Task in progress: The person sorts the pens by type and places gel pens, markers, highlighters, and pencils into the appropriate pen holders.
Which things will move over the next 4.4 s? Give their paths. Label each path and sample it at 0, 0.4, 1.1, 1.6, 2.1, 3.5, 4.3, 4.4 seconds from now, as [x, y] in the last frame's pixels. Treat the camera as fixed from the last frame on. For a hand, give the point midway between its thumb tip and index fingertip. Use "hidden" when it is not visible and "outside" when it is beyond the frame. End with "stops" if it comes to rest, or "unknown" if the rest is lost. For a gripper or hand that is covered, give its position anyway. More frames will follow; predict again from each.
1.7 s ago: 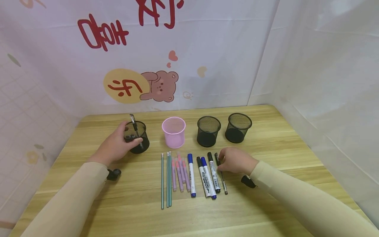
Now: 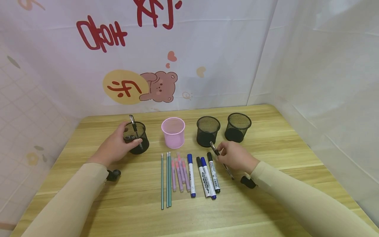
black gel pen: [222, 161] [219, 156] [207, 148] [192, 140] [173, 131] [134, 128] [138, 131] [138, 131]
right hand: [219, 157] [216, 152] [205, 145] [191, 137] [172, 130] [132, 124] [137, 127] [139, 127]

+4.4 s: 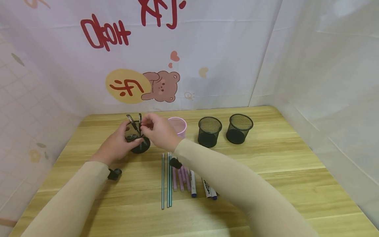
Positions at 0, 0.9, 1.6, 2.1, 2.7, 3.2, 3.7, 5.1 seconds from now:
black-capped white marker: [216, 192] [216, 192] [216, 192] [216, 192] [216, 192] [216, 192] [226, 172] [219, 160]
left hand: [136, 128] [136, 128] [128, 124] [135, 124] [174, 123] [176, 127] stops
right hand: [141, 126] [192, 127] [218, 146] [222, 157] [219, 161] [215, 170] [215, 171] [214, 161]

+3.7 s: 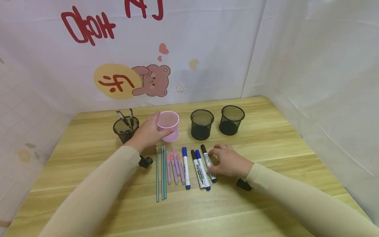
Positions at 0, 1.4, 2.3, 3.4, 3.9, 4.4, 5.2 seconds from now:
black-capped white marker: [208, 163] [207, 152] [192, 128] [174, 110] [170, 111] [168, 121] [164, 125]
right hand: [208, 164] [207, 154] [191, 131] [173, 112] [169, 113] [167, 117] [174, 118]

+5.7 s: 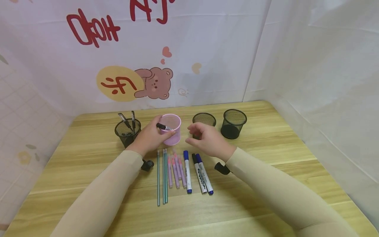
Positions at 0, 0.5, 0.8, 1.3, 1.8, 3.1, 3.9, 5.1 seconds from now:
blue-capped white marker: [204, 174] [204, 174] [204, 174] [204, 174] [204, 174] [207, 170] [206, 166] [197, 142]
right hand: [187, 136] [197, 150] [200, 157] [203, 167] [203, 171] [204, 167] [202, 165] [196, 141]

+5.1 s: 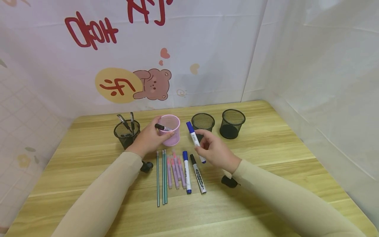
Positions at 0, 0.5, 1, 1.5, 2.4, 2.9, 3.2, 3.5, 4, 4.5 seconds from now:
blue-capped white marker: [196, 142] [189, 132] [180, 120] [175, 108] [169, 116] [165, 129] stops
right hand: [195, 141] [188, 131] [180, 120] [174, 108] [169, 119] [168, 122] [169, 121] [171, 123] [181, 137] [192, 158]

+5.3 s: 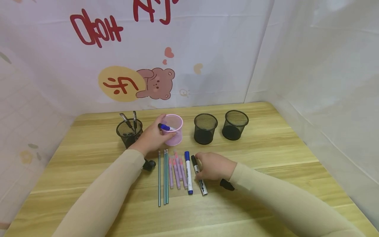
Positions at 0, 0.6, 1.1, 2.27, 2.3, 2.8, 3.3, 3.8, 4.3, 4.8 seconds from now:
black-capped white marker: [199, 175] [200, 174] [201, 171] [193, 152] [193, 151] [190, 141] [187, 133] [183, 120] [179, 111] [176, 112]
right hand: [196, 169] [195, 170] [197, 167] [191, 150] [191, 150] [188, 140] [186, 130] [181, 118] [177, 109] [174, 110]

